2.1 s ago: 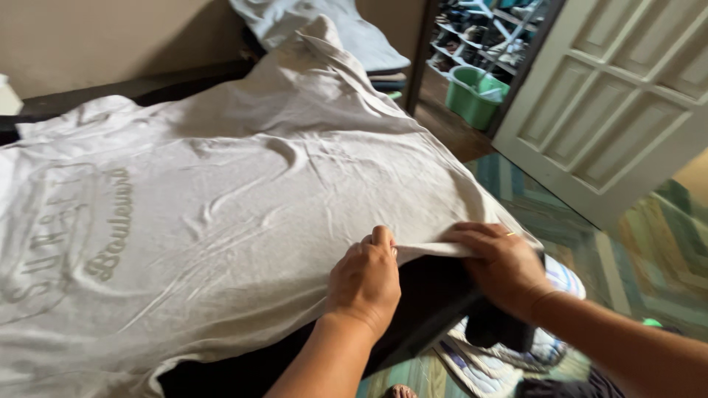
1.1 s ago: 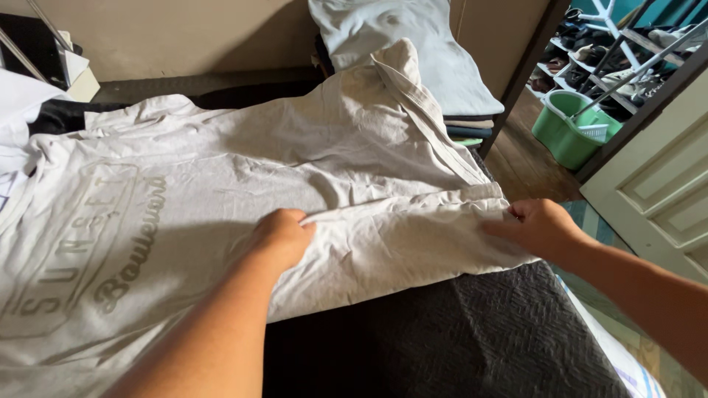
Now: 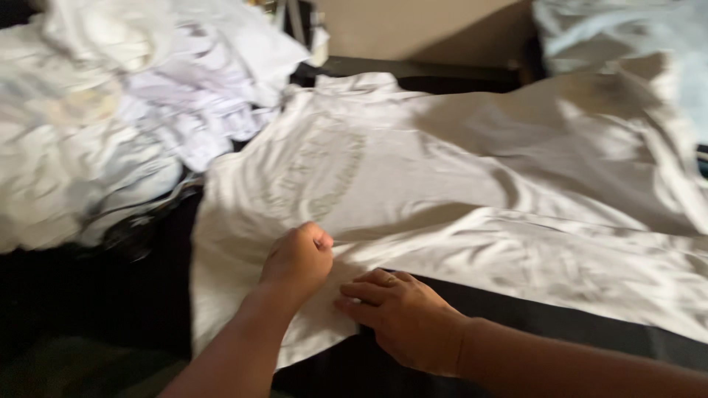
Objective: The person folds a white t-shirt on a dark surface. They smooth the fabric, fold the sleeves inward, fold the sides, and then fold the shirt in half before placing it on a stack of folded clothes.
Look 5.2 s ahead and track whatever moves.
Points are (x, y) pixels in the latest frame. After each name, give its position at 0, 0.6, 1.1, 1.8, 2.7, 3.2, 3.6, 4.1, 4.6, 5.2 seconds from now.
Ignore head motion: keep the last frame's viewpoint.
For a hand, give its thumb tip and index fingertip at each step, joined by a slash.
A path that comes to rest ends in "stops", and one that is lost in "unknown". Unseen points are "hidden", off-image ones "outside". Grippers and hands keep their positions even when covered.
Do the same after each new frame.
white printed t-shirt: (454, 193) (411, 173) (427, 163) (409, 164) (401, 177) (428, 192) (431, 189) (441, 196) (451, 202) (461, 191)
left hand: (324, 247)/(325, 243) (224, 162)/(251, 210) (249, 157)/(241, 152) (236, 173)/(229, 173) (382, 256)/(388, 244) (410, 274)/(414, 258) (407, 274)/(409, 260) (485, 295)/(500, 283) (482, 299)/(496, 284) (590, 297)/(593, 291)
right hand: (376, 329)/(341, 304) (355, 148)/(349, 159) (381, 168)/(397, 167) (348, 235)/(335, 222) (450, 224)/(441, 203) (494, 228)/(497, 221) (517, 200)/(521, 194) (640, 256)/(633, 242) outside outside

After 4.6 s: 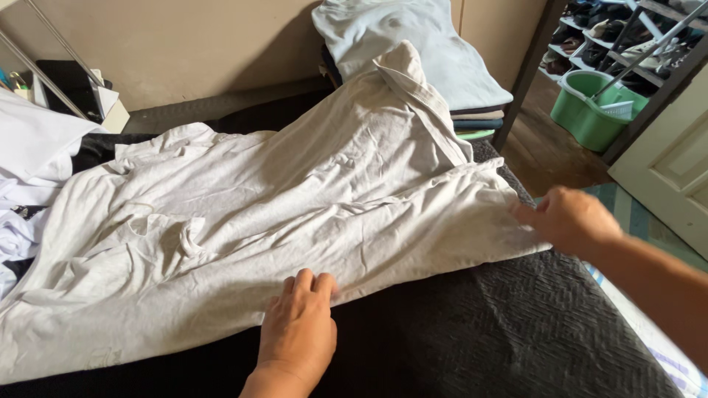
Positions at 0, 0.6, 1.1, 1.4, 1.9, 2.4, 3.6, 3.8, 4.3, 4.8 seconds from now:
white printed t-shirt: (271, 227) (274, 214) (315, 232) (316, 227) (280, 229) (236, 234) (253, 261) (225, 256) (243, 248) (255, 247)
left hand: (320, 312)/(332, 290) (407, 268)/(412, 259) (466, 350)/(486, 304) (431, 295)/(419, 263) (141, 306)/(121, 280) (59, 332)/(43, 340) (108, 247)/(108, 239) (132, 267)/(141, 253) (197, 305)/(199, 281) (277, 348)/(262, 331)
right hand: (511, 212)/(539, 221) (509, 216)/(533, 213) (586, 263)/(609, 250) (520, 268)/(519, 253) (212, 328)/(192, 301) (117, 342)/(104, 329) (217, 243)/(223, 239) (196, 270)/(189, 255) (279, 271)/(260, 253) (283, 258)/(294, 255)

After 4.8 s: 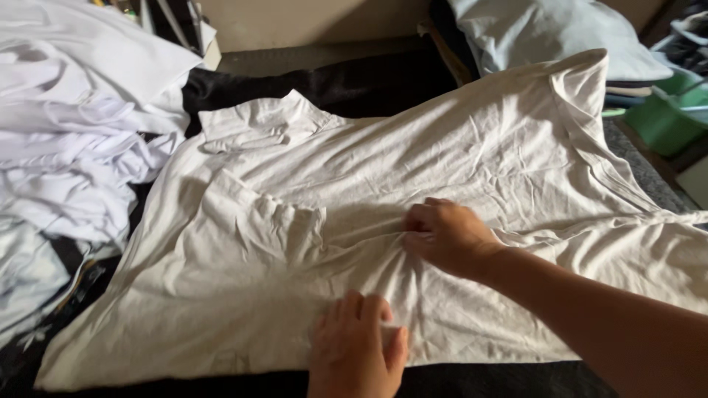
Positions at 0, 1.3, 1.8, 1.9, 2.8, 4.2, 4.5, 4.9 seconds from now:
white printed t-shirt: (376, 221) (396, 221) (415, 220) (409, 214) (411, 218) (355, 227) (341, 235) (336, 224)
left hand: (400, 334)/(385, 314) (415, 241)/(413, 228) (559, 278)/(568, 268) (648, 328)/(630, 275) outside (200, 255)/(233, 256) (153, 243)/(222, 256) (212, 270)/(213, 262)
right hand: (403, 238)/(410, 236) (632, 237)/(625, 225) (681, 207)/(698, 174) (682, 248)/(663, 219) outside (240, 223)/(251, 186) (214, 216)/(222, 204) (262, 284)/(237, 263)

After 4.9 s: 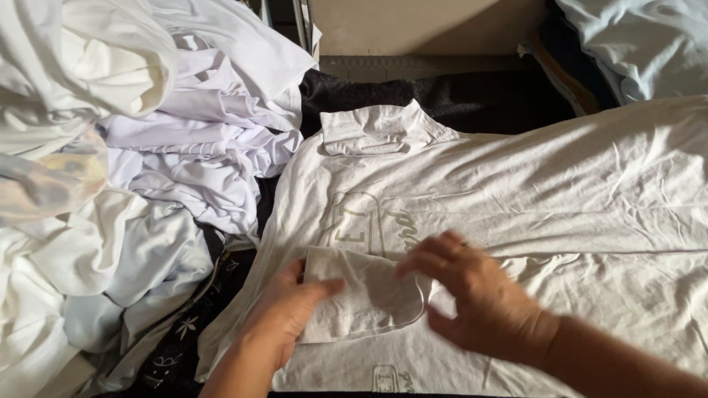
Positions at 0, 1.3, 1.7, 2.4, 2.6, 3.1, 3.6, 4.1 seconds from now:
white printed t-shirt: (492, 249) (494, 248) (490, 241) (491, 243) (496, 236) (501, 239) (506, 249) (581, 247)
left hand: (343, 280)/(330, 271) (410, 291)/(381, 247) (297, 238)/(266, 216) (387, 244)/(374, 204) (403, 262)/(377, 218) (534, 317)/(507, 255) (662, 379)/(618, 295) outside
right hand: (418, 303)/(397, 279) (411, 329)/(416, 265) (378, 334)/(384, 263) (399, 296)/(395, 246) (471, 291)/(489, 230) (531, 328)/(549, 269) outside outside

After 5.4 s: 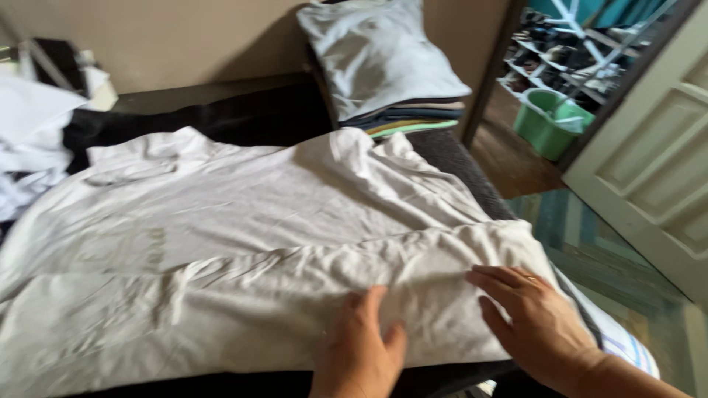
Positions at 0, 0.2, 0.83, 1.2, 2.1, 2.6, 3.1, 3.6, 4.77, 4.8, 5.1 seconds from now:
white printed t-shirt: (260, 249) (242, 262) (218, 261) (191, 267) (201, 280) (249, 256) (274, 252) (304, 236) (308, 225) (310, 227) (287, 238)
left hand: (400, 320)/(379, 279) (267, 318)/(239, 296) outside outside (168, 343)/(183, 322) (314, 314)/(305, 265) (452, 310)/(454, 281) (513, 272)/(508, 244) (494, 249)/(496, 221) (491, 251)/(493, 224) (467, 278)/(463, 232)
right hand: (485, 304)/(466, 271) (350, 334)/(327, 303) (127, 397)/(95, 377) outside/(93, 381) (227, 327)/(225, 290) (374, 287)/(394, 244) (464, 220)/(487, 196) (479, 222)/(476, 202) (486, 209)/(475, 206) (485, 208)/(472, 202) (459, 202)/(451, 194)

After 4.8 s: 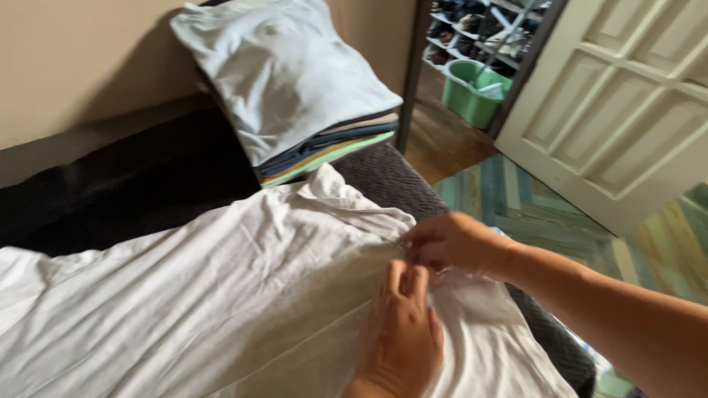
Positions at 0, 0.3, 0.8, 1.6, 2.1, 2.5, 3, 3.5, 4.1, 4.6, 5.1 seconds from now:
white printed t-shirt: (205, 332) (183, 341) (146, 332) (186, 310) (180, 321) (187, 319) (182, 320) (192, 324) (170, 318) (113, 365) outside
left hand: (433, 313)/(430, 277) (412, 347)/(399, 290) (254, 249)/(245, 217) (222, 205)/(223, 196) (209, 203)/(210, 193) (211, 199)/(206, 198) (213, 202)/(214, 200) (219, 204)/(219, 200) (196, 213)/(198, 205) (204, 325)/(211, 325) (250, 380)/(269, 379)
right hand: (420, 246)/(406, 239) (392, 241)/(381, 232) (324, 210)/(311, 188) (350, 139)/(358, 130) (376, 129)/(377, 136) (333, 152)/(330, 138) (373, 179)/(374, 159) (368, 157)/(376, 155) (372, 143)/(376, 130) (405, 254)/(393, 245) (450, 266)/(443, 263)

